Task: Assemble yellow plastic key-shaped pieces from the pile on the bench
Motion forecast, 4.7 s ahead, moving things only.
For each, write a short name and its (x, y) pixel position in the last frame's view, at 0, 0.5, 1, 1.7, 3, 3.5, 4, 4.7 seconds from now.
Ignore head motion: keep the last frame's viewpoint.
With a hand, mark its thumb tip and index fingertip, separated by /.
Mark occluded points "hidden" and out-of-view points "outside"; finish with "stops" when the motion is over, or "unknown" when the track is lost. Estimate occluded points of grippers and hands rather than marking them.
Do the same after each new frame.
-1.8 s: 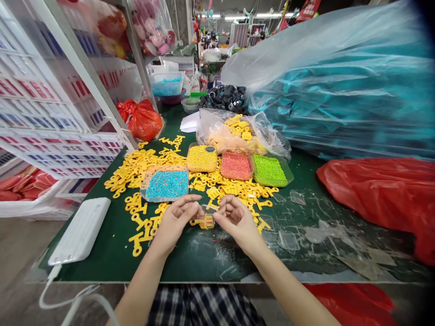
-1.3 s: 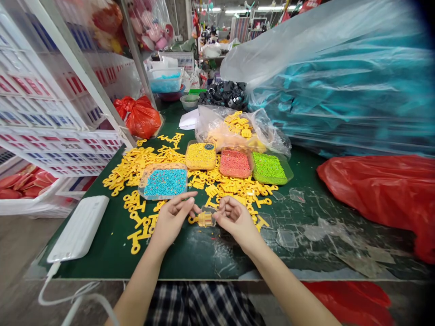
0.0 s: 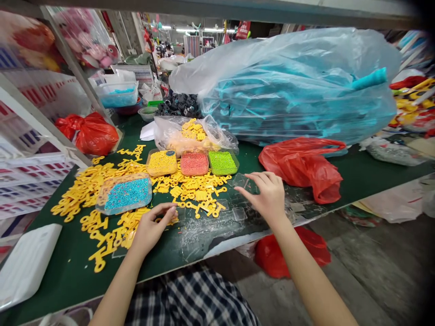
yellow key-shaped piece with wide head: (171, 217) (169, 220) (166, 223) (168, 219) (170, 220) (168, 210) (163, 212) hidden
small clear plastic cover: (242, 182) (209, 195) (170, 209) (171, 218) (173, 219) (171, 210) (167, 211) hidden
left hand: (177, 208)/(177, 207) (190, 200)/(193, 189) (169, 213)/(175, 204) (168, 223)/(171, 212) (172, 228)/(174, 215) (171, 217)/(172, 205) (169, 218)/(169, 205) (147, 205)/(153, 199)
right hand: (236, 186)/(244, 177) (189, 225)/(197, 212) (165, 211)/(171, 222) (172, 223)/(172, 211) (177, 227)/(178, 215) (177, 209)/(176, 207) (168, 209)/(176, 216) unknown

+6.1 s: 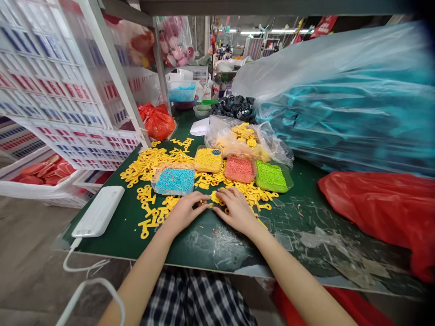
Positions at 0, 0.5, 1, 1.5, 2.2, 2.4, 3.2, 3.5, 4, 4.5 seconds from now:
yellow T-shaped key piece: hidden hidden (210, 226) (217, 233) stops
left hand: (211, 203)/(213, 202) (209, 208)/(210, 199) (200, 199)/(205, 196) (205, 203)/(206, 199) (209, 199)/(203, 203) (210, 203)/(202, 208) (214, 210)/(210, 211) (182, 174)/(183, 176) (174, 186)/(176, 179) (187, 178)/(184, 179)
right hand: (214, 207)/(213, 196) (218, 201)/(214, 197) (215, 210)/(210, 203) (211, 217)/(211, 208) (210, 217)/(214, 210) (212, 219)/(215, 209) (212, 220)/(215, 216) (211, 220)/(207, 214) stops

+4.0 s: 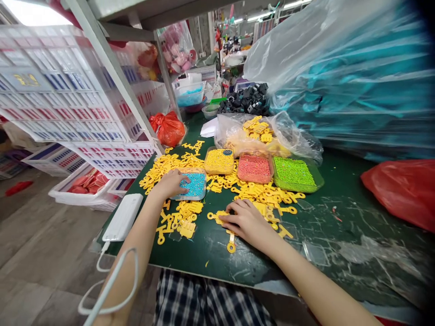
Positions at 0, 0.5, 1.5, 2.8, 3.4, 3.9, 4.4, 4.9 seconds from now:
left hand: (186, 191)/(189, 184) (197, 183)/(195, 184) (227, 211)/(228, 212) (227, 211)/(231, 213) (198, 185)/(197, 187) (219, 193)/(220, 191) (224, 210)/(227, 203) (222, 162)/(219, 162)
right hand: (222, 224)/(219, 221) (222, 224)/(221, 221) (226, 224)/(229, 214) stops

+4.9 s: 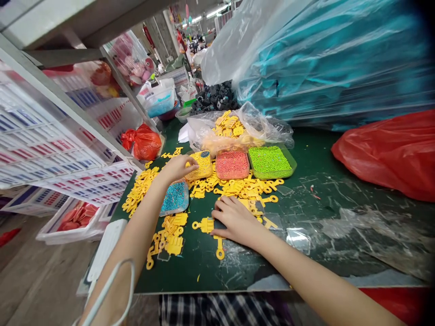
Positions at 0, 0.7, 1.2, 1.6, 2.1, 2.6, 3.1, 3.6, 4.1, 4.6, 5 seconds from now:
left hand: (198, 168)/(197, 168) (203, 171)/(201, 170) (206, 209)/(208, 206) (207, 224)/(211, 224) (209, 222)/(212, 219) (205, 218)/(210, 214) (205, 218)/(211, 212) (203, 217)/(208, 211) (198, 160)/(197, 157) (235, 172)/(232, 172) (228, 175)/(225, 175)
right hand: (211, 235)/(216, 220) (211, 235)/(215, 219) (209, 236)/(214, 221) (209, 236)/(209, 222) (211, 232)/(213, 224) (211, 233)/(215, 225) (210, 234)/(214, 226) (210, 233)/(215, 224) (205, 227)/(215, 222) (206, 223)/(214, 221) (207, 219)/(216, 220)

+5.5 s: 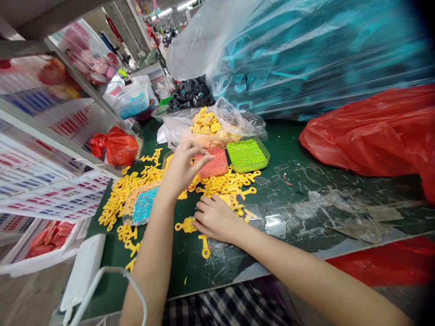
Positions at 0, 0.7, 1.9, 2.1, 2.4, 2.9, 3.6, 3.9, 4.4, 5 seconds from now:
left hand: (210, 154)/(208, 159) (193, 226)/(196, 225) (192, 228)/(195, 228) (195, 233)/(196, 232) (197, 233)/(197, 233) (202, 236)/(203, 233) (213, 233)/(214, 230) (215, 234)/(212, 233) (189, 222)/(189, 223) (184, 220)/(188, 220)
right hand: (192, 223)/(200, 220) (196, 228)/(200, 224) (196, 230)/(198, 229) (197, 229)/(199, 230) (198, 228)/(199, 229) (200, 221)/(202, 222) (201, 211)/(203, 213) (201, 212)/(202, 214) (189, 222)/(191, 222) (189, 227)/(191, 227)

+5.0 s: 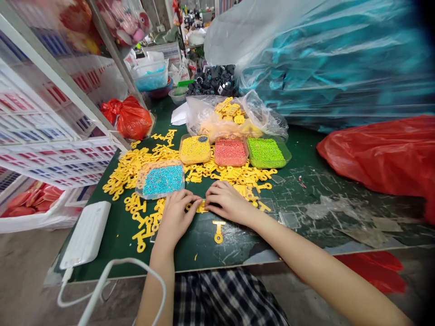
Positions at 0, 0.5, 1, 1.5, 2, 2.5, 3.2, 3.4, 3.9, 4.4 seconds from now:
left hand: (200, 200)/(202, 202) (234, 149)/(231, 154) (232, 158)/(231, 159) (235, 142)/(232, 145) (192, 191)/(194, 192) (204, 209)/(207, 207) (196, 198)/(199, 195) (191, 196)/(196, 193) (193, 199)/(197, 197) (198, 204)/(203, 201)
right hand: (204, 208)/(205, 208) (203, 204)/(207, 203) (206, 195)/(212, 198) (216, 184)/(214, 183) (273, 147)/(270, 149) (268, 162)/(267, 154) (248, 164)/(251, 163) (212, 200)/(213, 200) (202, 215)/(204, 213) (202, 215)/(203, 214)

